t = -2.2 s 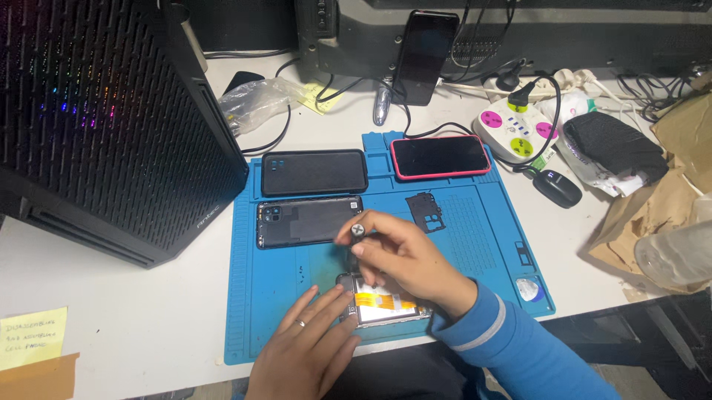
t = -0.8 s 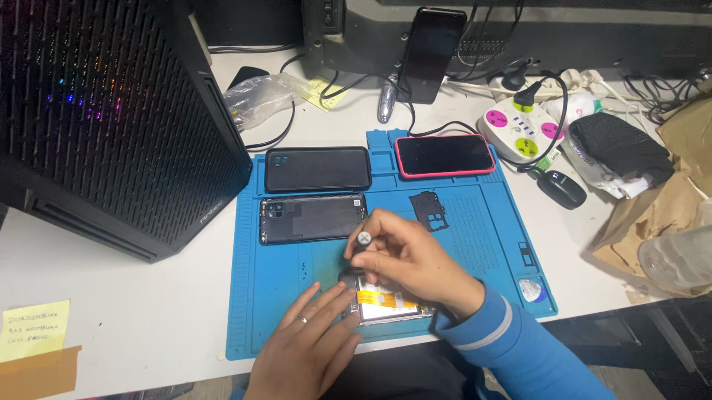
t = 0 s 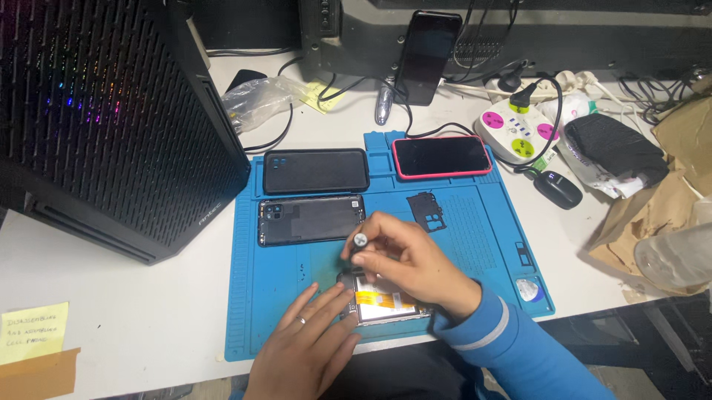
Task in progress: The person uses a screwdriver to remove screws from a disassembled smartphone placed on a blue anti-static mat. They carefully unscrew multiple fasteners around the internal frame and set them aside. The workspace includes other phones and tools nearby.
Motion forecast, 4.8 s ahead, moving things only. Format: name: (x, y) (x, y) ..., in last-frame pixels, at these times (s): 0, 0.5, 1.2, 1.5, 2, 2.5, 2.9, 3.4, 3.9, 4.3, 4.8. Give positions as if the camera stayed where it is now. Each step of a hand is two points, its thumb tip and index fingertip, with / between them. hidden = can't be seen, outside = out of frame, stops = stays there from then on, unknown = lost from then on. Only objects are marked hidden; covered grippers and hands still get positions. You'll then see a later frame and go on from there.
black precision screwdriver with silver cap: (357, 250) (371, 250) (463, 268) (478, 270) (468, 272) (466, 273) (466, 275) (470, 275) (468, 276) (468, 276) (453, 268)
left hand: (358, 338)/(358, 318) (358, 338)/(359, 320) (355, 356)/(350, 344) (330, 339)/(334, 350) (298, 269)/(298, 265) (294, 268)/(294, 270) (315, 290)/(315, 292) (344, 299)/(340, 294) (345, 297)/(341, 296) (345, 301)/(342, 296) (356, 349)/(361, 326)
right hand: (355, 257)/(371, 254) (358, 258)/(366, 257) (454, 272)/(466, 269) (471, 273)/(483, 269) (465, 275)/(474, 270) (463, 274)/(476, 272) (465, 276)/(475, 273) (466, 277)/(476, 274) (466, 277)/(477, 274) (465, 277)/(476, 273) (457, 271)/(461, 262)

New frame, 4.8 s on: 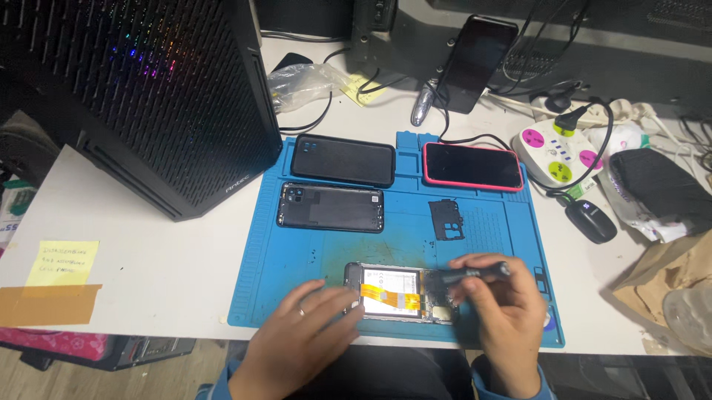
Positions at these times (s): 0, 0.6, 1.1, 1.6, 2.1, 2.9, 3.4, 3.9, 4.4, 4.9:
black precision screwdriver with silver cap: (464, 274) (368, 250) (368, 253) (359, 264) (361, 257) (365, 259) (359, 261) (358, 258) (358, 264) (362, 260)
right hand: (468, 279)/(473, 270) (364, 257)/(365, 252) (362, 261)/(368, 255) (351, 273)/(375, 265) (355, 264)/(370, 258) (355, 264)/(374, 259) (362, 263)/(355, 249) (360, 258)/(356, 256) (354, 270)/(367, 268) (355, 268)/(376, 261)

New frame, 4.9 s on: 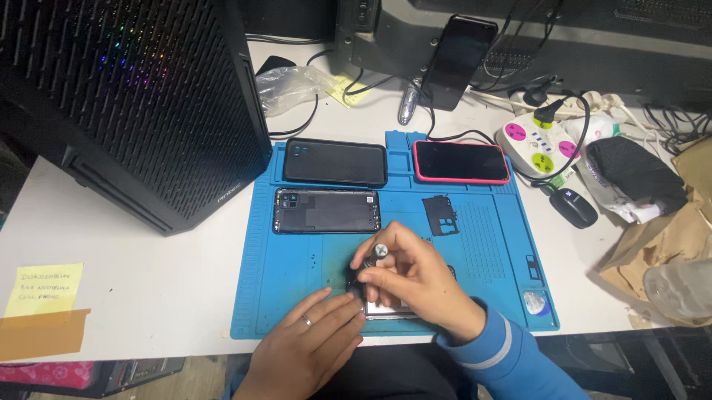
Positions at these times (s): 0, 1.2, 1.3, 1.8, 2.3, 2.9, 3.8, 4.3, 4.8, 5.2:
black precision screwdriver with silver cap: (368, 263) (447, 268) (460, 273) (478, 273) (474, 273) stops
left hand: (359, 338)/(364, 320) (320, 290)/(321, 272) (304, 265)/(310, 258) (309, 261)/(309, 263) (350, 273)/(350, 274) (369, 290)/(363, 283) (362, 288)/(365, 282) (342, 280)/(349, 266) (346, 277)/(345, 286) (351, 286)/(345, 287)
right hand: (361, 272)/(382, 263) (441, 275)/(448, 264) (457, 278)/(465, 268) (478, 276)/(486, 270) (475, 277)/(482, 270) (473, 278)/(482, 271) stops

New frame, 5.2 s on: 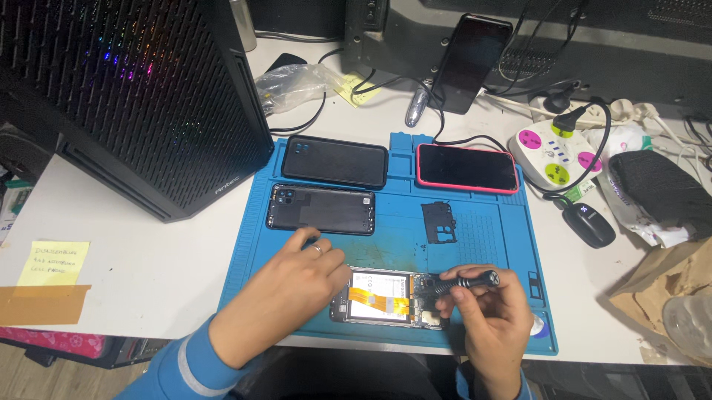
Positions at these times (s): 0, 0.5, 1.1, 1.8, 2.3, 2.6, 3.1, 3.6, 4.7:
black precision screwdriver with silver cap: (457, 284) (458, 284) (458, 285) (459, 285) (459, 284) (459, 285) (442, 277) (376, 259) (363, 259)
left hand: (337, 285)/(330, 285) (336, 269)/(328, 272) (349, 292)/(348, 287) (351, 289)/(348, 286) (337, 300)/(349, 286) (320, 294)/(347, 285) (328, 329)/(338, 318) (345, 346)/(345, 326) (347, 343)/(344, 326)
right hand: (457, 288)/(467, 281) (458, 288)/(467, 281) (459, 289)/(468, 283) (460, 288)/(469, 284) (459, 288)/(468, 282) (459, 289)/(470, 283) (438, 285)/(444, 272) (371, 264)/(375, 258) (362, 261)/(375, 266)

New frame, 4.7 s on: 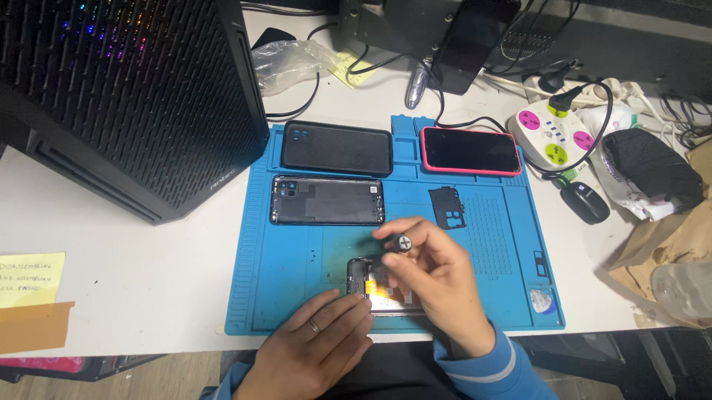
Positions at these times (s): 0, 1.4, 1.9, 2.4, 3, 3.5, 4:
right hand: (387, 257)/(401, 261) (387, 259)/(373, 252) (382, 263)/(400, 262) (387, 262)/(393, 253) (388, 266)/(397, 269) (388, 266)/(410, 265) (388, 265)/(397, 257)

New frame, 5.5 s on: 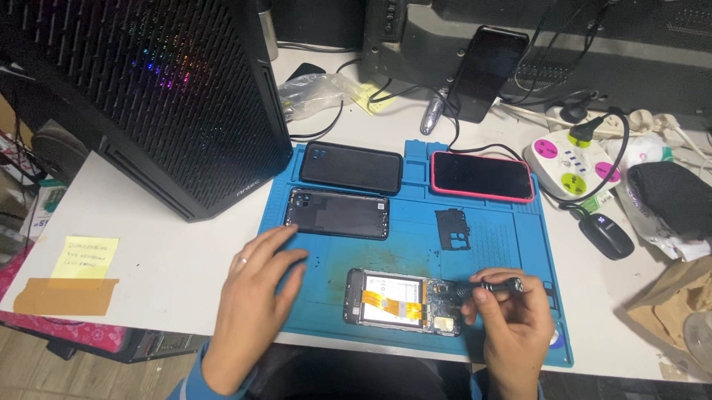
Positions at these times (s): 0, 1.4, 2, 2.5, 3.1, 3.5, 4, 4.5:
black precision screwdriver with silver cap: (482, 288) (480, 289) (480, 290) (480, 289) (449, 287) (368, 271) stops
left hand: (303, 269)/(305, 256) (334, 287)/(331, 290) (348, 299)/(345, 305) (347, 302)/(353, 295) (356, 352)/(356, 328) (354, 352)/(354, 324) stops
right hand: (478, 288)/(491, 287) (476, 289)/(489, 288) (475, 290)/(487, 289) (475, 291)/(487, 289) (447, 294)/(454, 281) (362, 277)/(366, 271) stops

